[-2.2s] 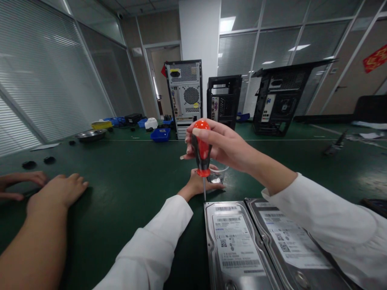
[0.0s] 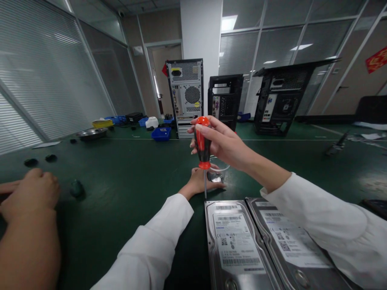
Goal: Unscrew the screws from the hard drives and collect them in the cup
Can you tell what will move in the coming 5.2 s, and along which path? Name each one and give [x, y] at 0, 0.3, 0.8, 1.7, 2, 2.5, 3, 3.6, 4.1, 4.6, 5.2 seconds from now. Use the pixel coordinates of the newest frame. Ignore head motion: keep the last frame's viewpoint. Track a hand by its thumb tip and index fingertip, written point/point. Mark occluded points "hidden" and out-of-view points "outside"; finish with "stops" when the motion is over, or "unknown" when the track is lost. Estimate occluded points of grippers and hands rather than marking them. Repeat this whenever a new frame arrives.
red and black screwdriver: [204, 157] [204, 158] [210, 158] [210, 158] [209, 158] [213, 159] [211, 159] [212, 159] [207, 160] [205, 157] [208, 159]
left hand: [227, 187]/[220, 173] [226, 187]/[220, 173] [226, 187]/[219, 170] [226, 187]/[219, 170] [226, 187]/[219, 171] [226, 187]/[219, 171] [225, 187]/[219, 170] [225, 187]/[219, 170] [222, 184]/[216, 168] [214, 178]/[213, 166] [213, 174]/[213, 167]
right hand: [197, 128]/[196, 126] [204, 121]/[192, 118] [199, 128]/[200, 125] [197, 129]/[203, 130] [211, 114]/[195, 128] [209, 120]/[202, 129] [200, 129]/[201, 129] [203, 127]/[197, 128] [197, 140]/[197, 136] [205, 120]/[192, 124] [207, 117]/[190, 130]

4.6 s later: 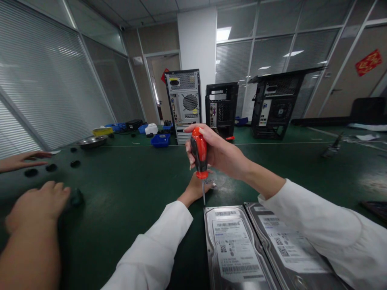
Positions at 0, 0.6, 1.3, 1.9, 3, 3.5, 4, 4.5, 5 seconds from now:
red and black screwdriver: [201, 164] [203, 167] [211, 167] [212, 167] [208, 169] [202, 168] [210, 168] [206, 167] [209, 166]
left hand: [213, 183]/[212, 172] [212, 180]/[212, 173] [211, 174]/[209, 168] [208, 176]/[211, 169] [207, 174]/[209, 169] [213, 179]/[211, 170] [207, 177]/[208, 173] stops
right hand: [200, 131]/[188, 133] [201, 129]/[187, 139] [196, 140]/[198, 140] [196, 143]/[199, 147] [195, 153]/[196, 148] [197, 139]/[189, 147] [202, 133]/[193, 139] [204, 130]/[196, 144] [195, 143]/[202, 138]

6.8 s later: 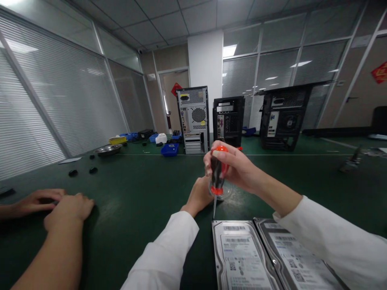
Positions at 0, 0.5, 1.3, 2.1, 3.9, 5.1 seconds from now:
left hand: [217, 190]/[216, 186] [215, 189]/[215, 184] [222, 194]/[215, 180] [224, 196]/[218, 186] [215, 190]/[213, 186] [212, 185]/[216, 185]
right hand: [214, 154]/[212, 155] [209, 160]/[212, 156] [212, 160]/[206, 152] [210, 166]/[202, 152] [214, 153]/[202, 152] [213, 159]/[203, 161]

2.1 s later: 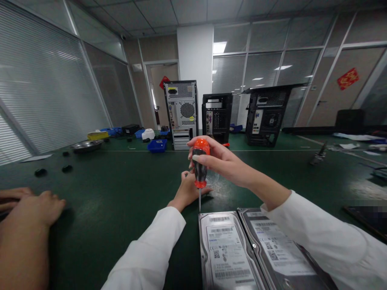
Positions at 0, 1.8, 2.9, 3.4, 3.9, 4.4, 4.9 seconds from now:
left hand: [211, 189]/[206, 180] [203, 184]/[201, 179] [200, 179]/[203, 178] unknown
right hand: [196, 158]/[188, 144] [200, 144]/[189, 144] [198, 150]/[189, 153] [195, 148]/[188, 151] [191, 168]/[183, 148] [193, 146]/[194, 144] [200, 138]/[191, 140]

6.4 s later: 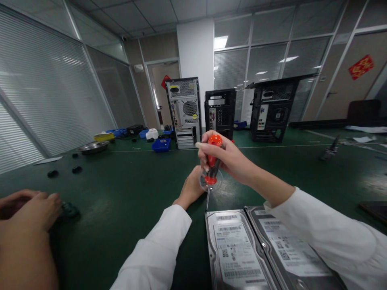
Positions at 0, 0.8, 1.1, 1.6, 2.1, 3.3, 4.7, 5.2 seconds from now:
red and black screwdriver: [212, 171] [214, 170] [213, 171] [214, 170] [273, 151] [260, 178] stops
right hand: [198, 147]/[203, 144] [196, 147]/[209, 140] [196, 147]/[210, 140] [197, 145]/[211, 141] [239, 123]/[247, 125] [210, 184]/[204, 183] [203, 189]/[202, 181] [204, 190]/[203, 181]

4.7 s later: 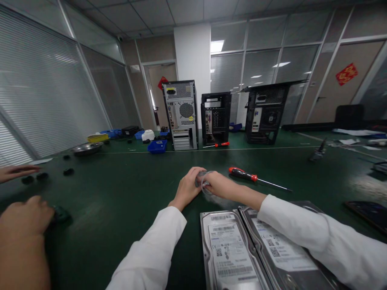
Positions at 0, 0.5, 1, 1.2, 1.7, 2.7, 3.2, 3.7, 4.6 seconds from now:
left hand: [202, 185]/[207, 172] [201, 184]/[207, 172] [202, 185]/[207, 172] [202, 186]/[207, 173] [203, 185]/[207, 173] [210, 190]/[209, 174] stops

